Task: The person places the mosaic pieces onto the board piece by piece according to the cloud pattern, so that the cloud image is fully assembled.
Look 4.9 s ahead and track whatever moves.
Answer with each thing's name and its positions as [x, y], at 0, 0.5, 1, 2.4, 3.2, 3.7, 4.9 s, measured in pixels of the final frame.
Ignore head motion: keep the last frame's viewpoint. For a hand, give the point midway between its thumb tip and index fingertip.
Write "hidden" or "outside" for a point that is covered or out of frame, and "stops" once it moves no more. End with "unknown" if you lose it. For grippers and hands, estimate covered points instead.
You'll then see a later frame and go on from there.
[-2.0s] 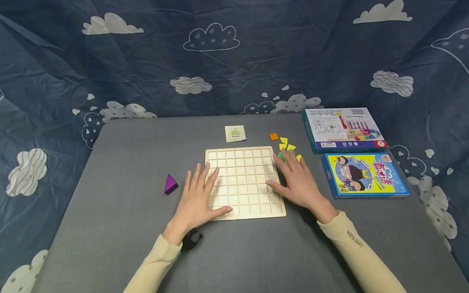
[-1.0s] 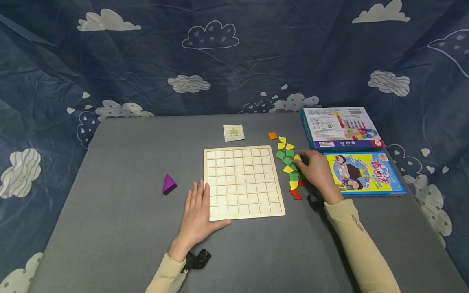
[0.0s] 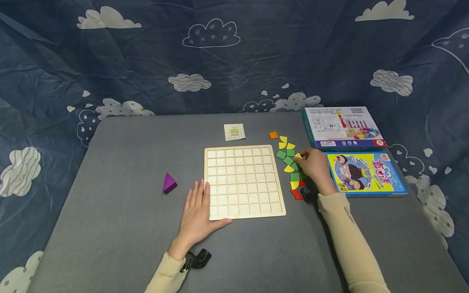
yellow quarter-circle tile: [298, 155] [298, 154] [300, 156] [231, 160] stops
right hand: [303, 156] [302, 155] [303, 155] [239, 157] [239, 158] [238, 158] [244, 156]

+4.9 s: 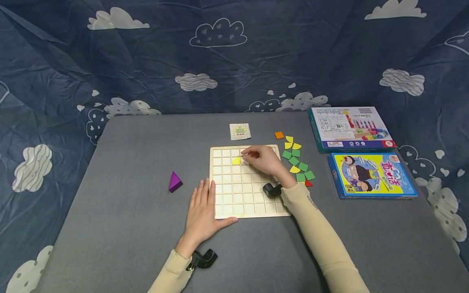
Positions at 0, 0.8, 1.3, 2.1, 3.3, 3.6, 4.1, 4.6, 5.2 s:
orange square tile: [279, 135] [278, 135] [278, 135] [280, 135] [255, 150] [249, 157] [244, 159] stops
right hand: [250, 156] [281, 133] [284, 133] [286, 136] [263, 151] [256, 156] [252, 157] stops

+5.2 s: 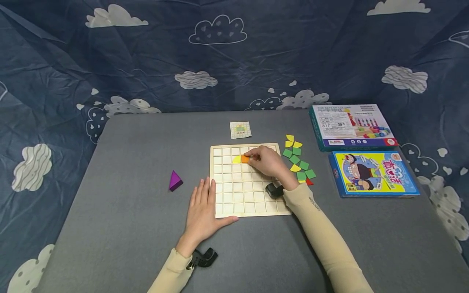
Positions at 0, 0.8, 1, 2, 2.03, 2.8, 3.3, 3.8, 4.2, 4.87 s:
yellow quarter-circle tile: [295, 168] [295, 168] [295, 168] [296, 167] [296, 166] [293, 168] [284, 166] [270, 157] [258, 157] [254, 158]
right hand: [253, 158] [295, 155] [301, 163] [301, 168] [301, 168] [300, 168] [292, 168] [276, 159] [264, 155] [259, 156]

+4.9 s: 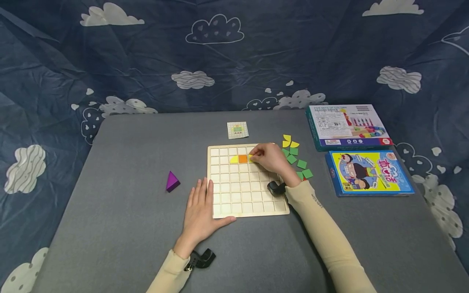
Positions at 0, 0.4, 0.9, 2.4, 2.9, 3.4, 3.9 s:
right hand: [257, 156] [257, 156] [258, 157] [292, 134] stops

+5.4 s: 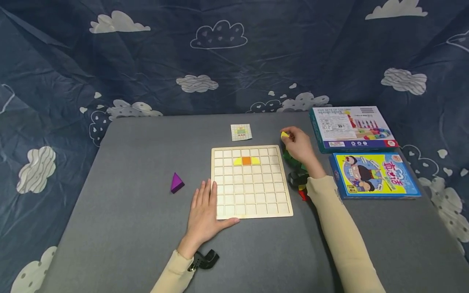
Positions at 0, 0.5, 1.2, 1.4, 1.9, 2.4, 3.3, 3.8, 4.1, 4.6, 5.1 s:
yellow quarter-circle tile: [285, 135] [256, 151] [231, 169] stops
right hand: [287, 135] [261, 152] [239, 167] [237, 167] [236, 168] [235, 168] [237, 169] [250, 160] [271, 151] [291, 151] [295, 153]

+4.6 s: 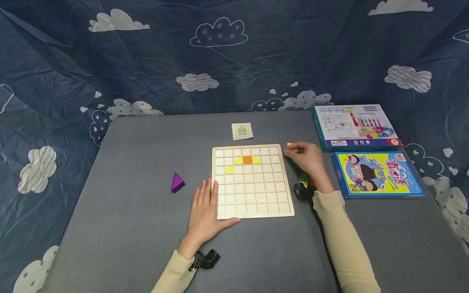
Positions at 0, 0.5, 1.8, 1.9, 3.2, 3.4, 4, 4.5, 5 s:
green square tile: [289, 153] [288, 153] [287, 155] [285, 156] [238, 169] stops
right hand: [293, 150] [296, 152] [295, 156] [294, 156] [245, 168] [245, 167] [246, 167] [248, 169] [271, 163]

